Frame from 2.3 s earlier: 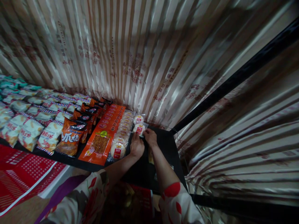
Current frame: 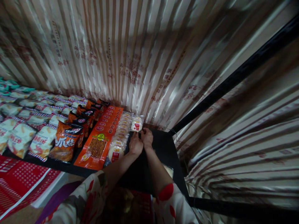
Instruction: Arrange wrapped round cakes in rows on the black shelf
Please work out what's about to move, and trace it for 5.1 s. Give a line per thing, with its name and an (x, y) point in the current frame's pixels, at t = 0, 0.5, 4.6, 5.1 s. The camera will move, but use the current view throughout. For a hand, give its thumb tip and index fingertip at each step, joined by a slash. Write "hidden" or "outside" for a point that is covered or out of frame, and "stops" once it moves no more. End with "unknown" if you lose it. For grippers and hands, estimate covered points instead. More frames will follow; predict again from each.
left hand: (138, 139)/(138, 133) (138, 151)/(141, 148) unknown
right hand: (143, 132)/(143, 129) (144, 141)/(141, 137) (118, 213)/(118, 207) (124, 212)/(123, 208)

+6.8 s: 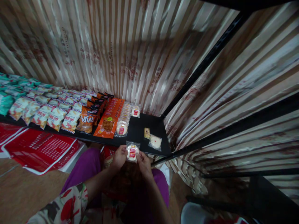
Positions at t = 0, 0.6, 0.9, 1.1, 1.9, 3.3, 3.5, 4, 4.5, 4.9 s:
wrapped round cake with red label: (133, 152) (134, 146) (135, 143) (136, 139) (141, 131) (137, 117) (137, 116) stops
left hand: (126, 151)/(127, 148) (128, 145)/(129, 142) (128, 143)/(130, 139) (128, 141)/(129, 136) (136, 134)/(137, 129) (137, 124)/(135, 118) (137, 123)/(135, 118) unknown
right hand: (136, 153)/(134, 150) (138, 147)/(136, 145) (138, 144)/(137, 142) (139, 141)/(138, 140) (144, 133)/(143, 132) (141, 119)/(140, 118) (140, 119)/(139, 117) stops

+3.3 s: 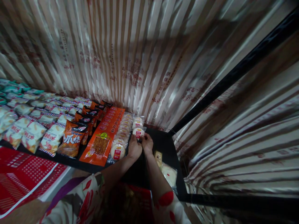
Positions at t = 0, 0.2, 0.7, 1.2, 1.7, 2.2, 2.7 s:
right hand: (143, 136)/(142, 134) (142, 135)/(141, 133) (142, 132)/(141, 130) (142, 132)/(141, 130) (141, 132)/(142, 130) (143, 136)/(144, 133) (143, 148)/(141, 144)

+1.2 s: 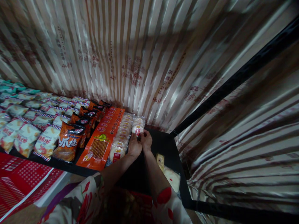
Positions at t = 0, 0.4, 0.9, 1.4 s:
left hand: (138, 143)/(137, 133) (137, 142)/(137, 133) (138, 144)/(140, 138) (139, 157)/(143, 154)
right hand: (142, 133)/(142, 131) (142, 134)/(143, 131) (144, 137)/(145, 135) (144, 151)/(141, 147)

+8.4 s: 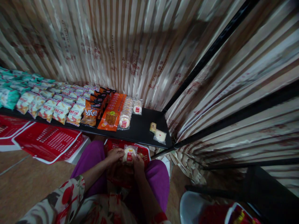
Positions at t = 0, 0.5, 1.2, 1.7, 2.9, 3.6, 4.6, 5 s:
wrapped round cake with red label: (130, 154) (132, 151) (135, 142) (137, 137) (139, 128) (140, 120) (139, 112) (138, 111)
left hand: (127, 154)/(125, 156) (126, 152)/(126, 153) (128, 143)/(130, 142) (131, 138)/(132, 137) (134, 133)/(135, 129) (137, 126)/(137, 123) (139, 118)/(138, 115) (139, 118)/(138, 114)

